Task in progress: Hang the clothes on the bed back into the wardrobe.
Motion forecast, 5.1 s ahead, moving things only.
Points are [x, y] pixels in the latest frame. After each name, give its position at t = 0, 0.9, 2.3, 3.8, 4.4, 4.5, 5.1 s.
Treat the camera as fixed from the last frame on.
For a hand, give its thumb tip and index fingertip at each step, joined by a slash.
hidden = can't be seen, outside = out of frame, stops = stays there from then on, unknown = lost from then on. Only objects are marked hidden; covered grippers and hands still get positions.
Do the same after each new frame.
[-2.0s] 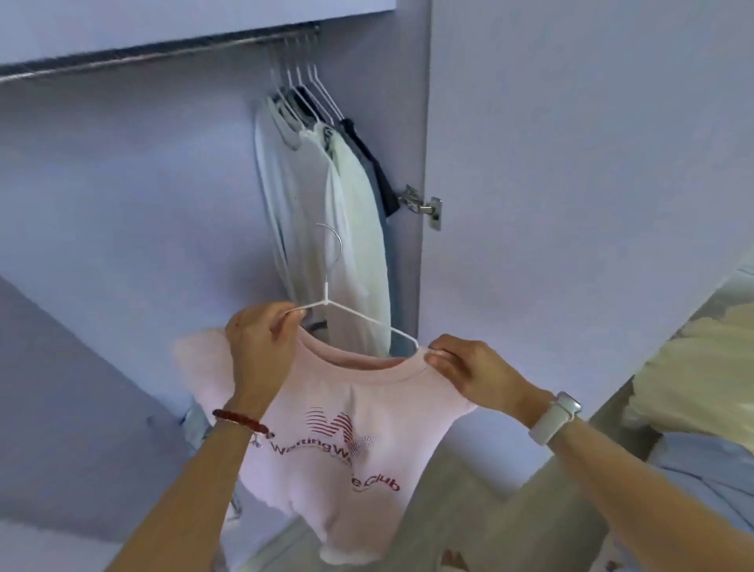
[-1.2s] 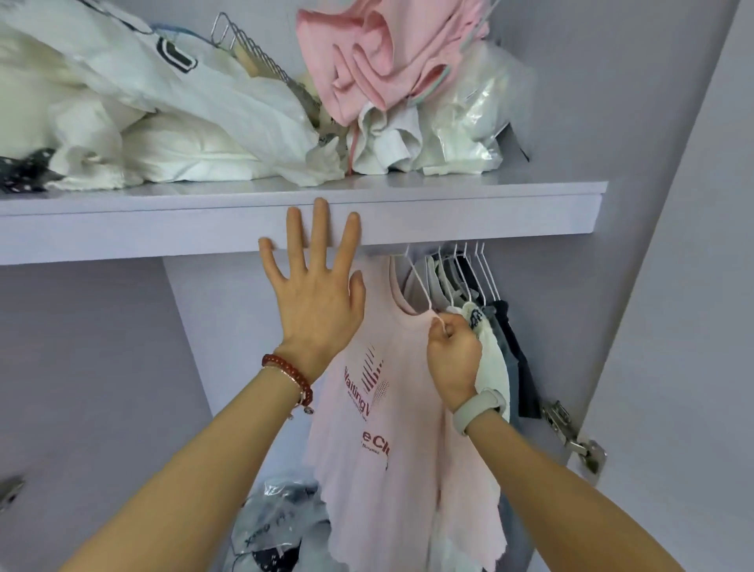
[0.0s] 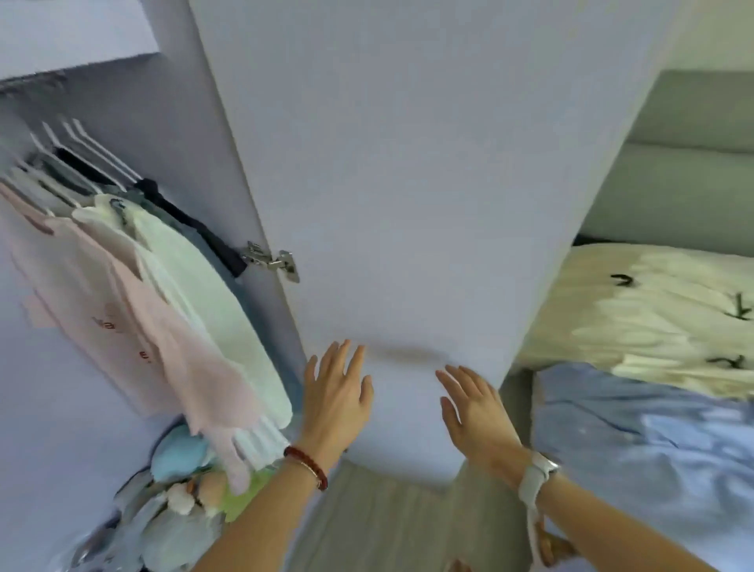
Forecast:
blue collared shirt on hanger: [654, 454] [654, 454] outside [390, 520] [177, 528] [162, 516] [47, 366]
left hand: [366, 372]/[360, 341] outside/[748, 509] outside [321, 459]/[320, 482] outside outside outside
right hand: [442, 394]/[437, 365] outside outside [447, 455]/[450, 454] [167, 398]/[173, 405] [142, 375]/[149, 383] [12, 215]/[28, 232]

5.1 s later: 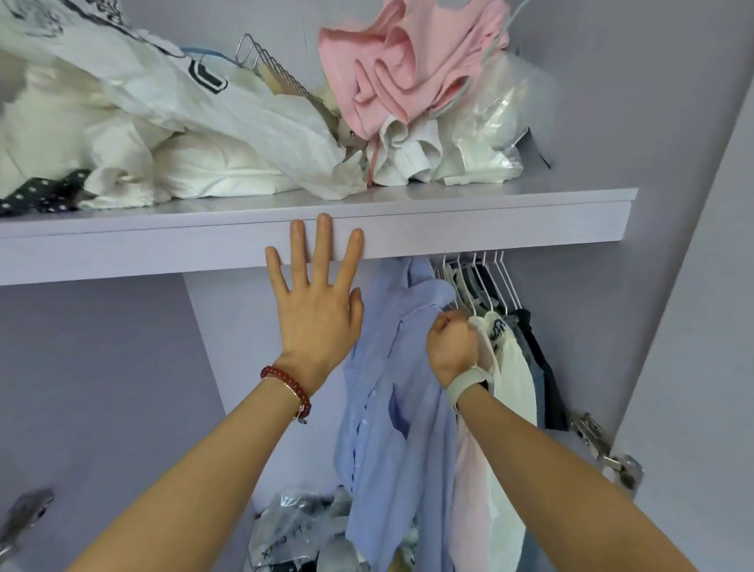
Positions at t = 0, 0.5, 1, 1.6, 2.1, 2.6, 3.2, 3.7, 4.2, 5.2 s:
blue collared shirt on hanger: [395, 407] [439, 333] stops
left hand: [348, 285]/[347, 227] [354, 306]/[352, 247] outside/[510, 568] unknown
right hand: [447, 313]/[445, 323] [440, 352]/[450, 326] outside unknown

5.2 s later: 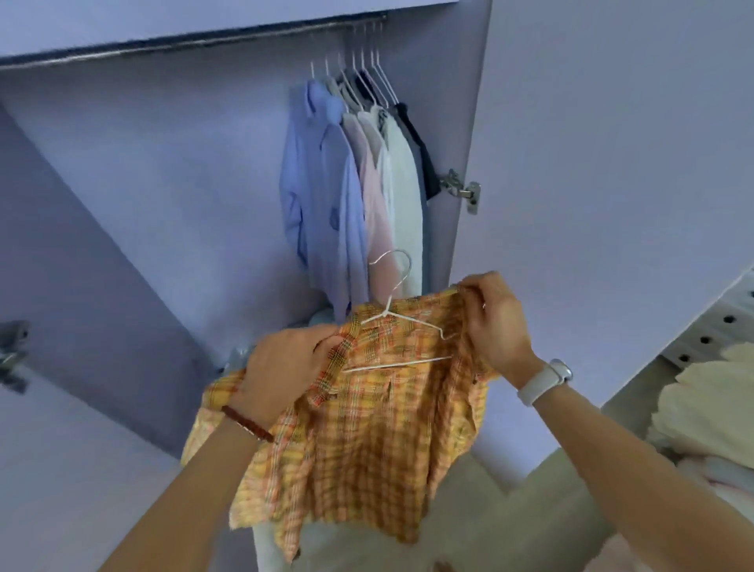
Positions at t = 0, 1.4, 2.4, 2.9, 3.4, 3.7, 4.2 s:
orange plaid shirt on hanger: [365, 425] [352, 290] [322, 228] [324, 211] stops
white paw-print top on hanger: [719, 478] [719, 478] [719, 478] [719, 478] [719, 478] [719, 478] outside
left hand: [344, 331]/[344, 325] [264, 138]/[239, 115] [244, 104]/[227, 43] [456, 318]/[462, 294] outside outside outside
right hand: [470, 288]/[460, 284] [387, 176]/[384, 183] [325, 139]/[331, 124] [527, 331]/[540, 318] outside outside outside

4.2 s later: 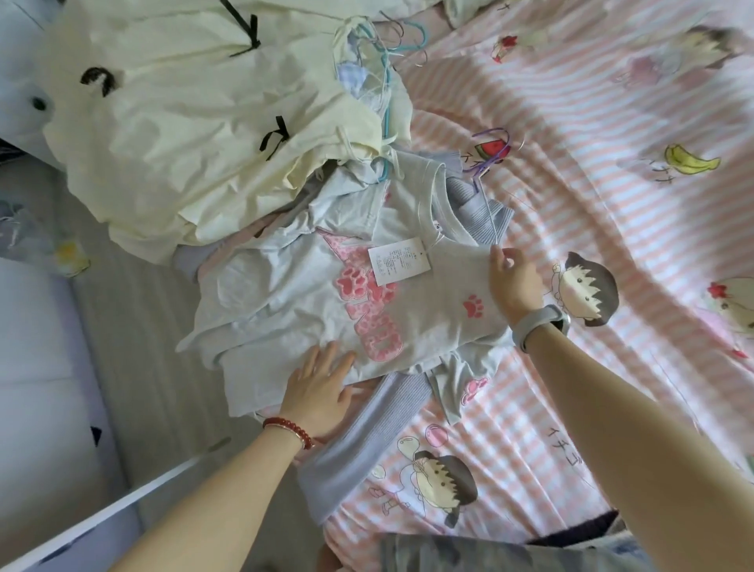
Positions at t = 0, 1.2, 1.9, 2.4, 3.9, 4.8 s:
white paw-print top on hanger: [359, 301] [296, 385] outside outside hidden hidden
left hand: [349, 382]/[352, 347] [171, 484]/[127, 543] outside unknown
right hand: [497, 247]/[496, 257] [398, 432]/[403, 414] outside unknown

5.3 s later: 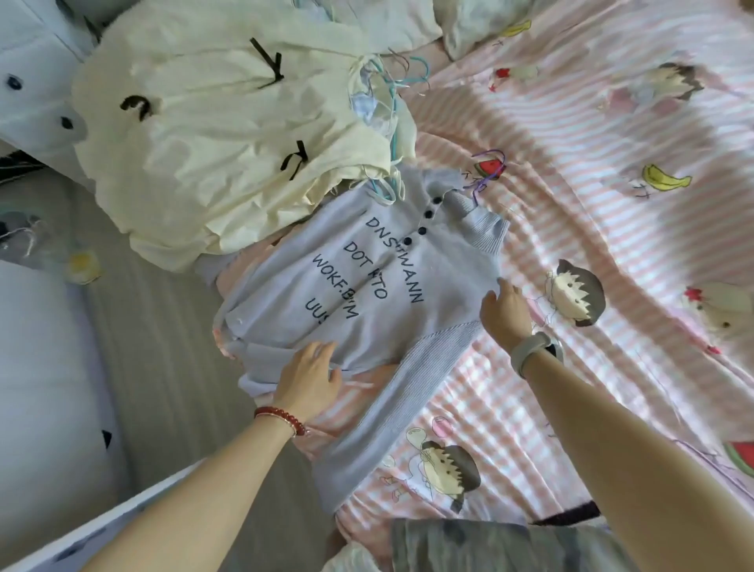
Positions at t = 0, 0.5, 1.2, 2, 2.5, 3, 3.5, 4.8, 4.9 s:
grey lettered sweater on hanger: [365, 283] [363, 280] [360, 341] outside outside outside hidden outside outside
left hand: [334, 362]/[333, 336] [345, 361]/[343, 332] [379, 297]/[393, 262] outside outside unknown
right hand: [492, 294]/[500, 279] [474, 244]/[477, 258] [470, 381]/[492, 411] outside outside unknown

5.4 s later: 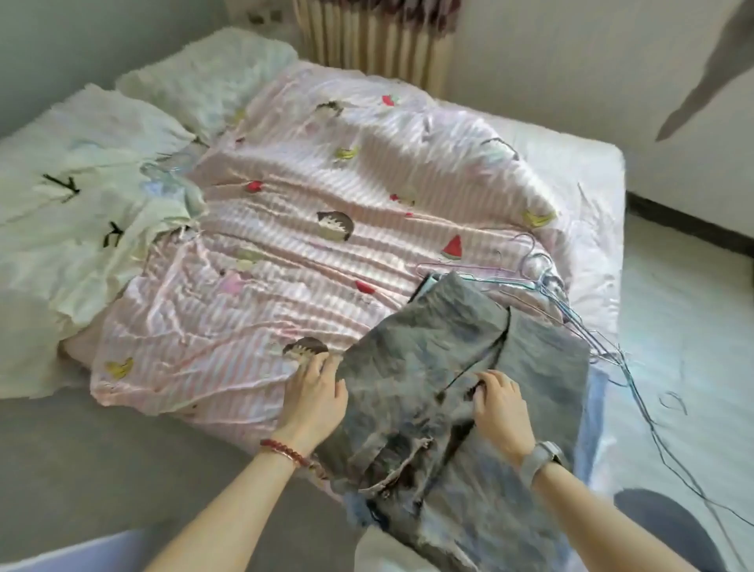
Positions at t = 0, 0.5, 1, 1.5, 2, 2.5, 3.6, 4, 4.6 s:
camouflage trousers on hanger: [459, 413] [459, 413] [464, 398] [456, 385] [319, 379] outside outside hidden hidden
left hand: [341, 373]/[339, 349] [455, 316]/[454, 295] [480, 274]/[478, 250] [435, 249]/[429, 253] [75, 284]/[85, 305] unknown
right hand: [481, 389]/[479, 373] [570, 319]/[579, 311] [586, 314]/[586, 315] [564, 262]/[564, 261] [298, 193]/[331, 216] outside unknown

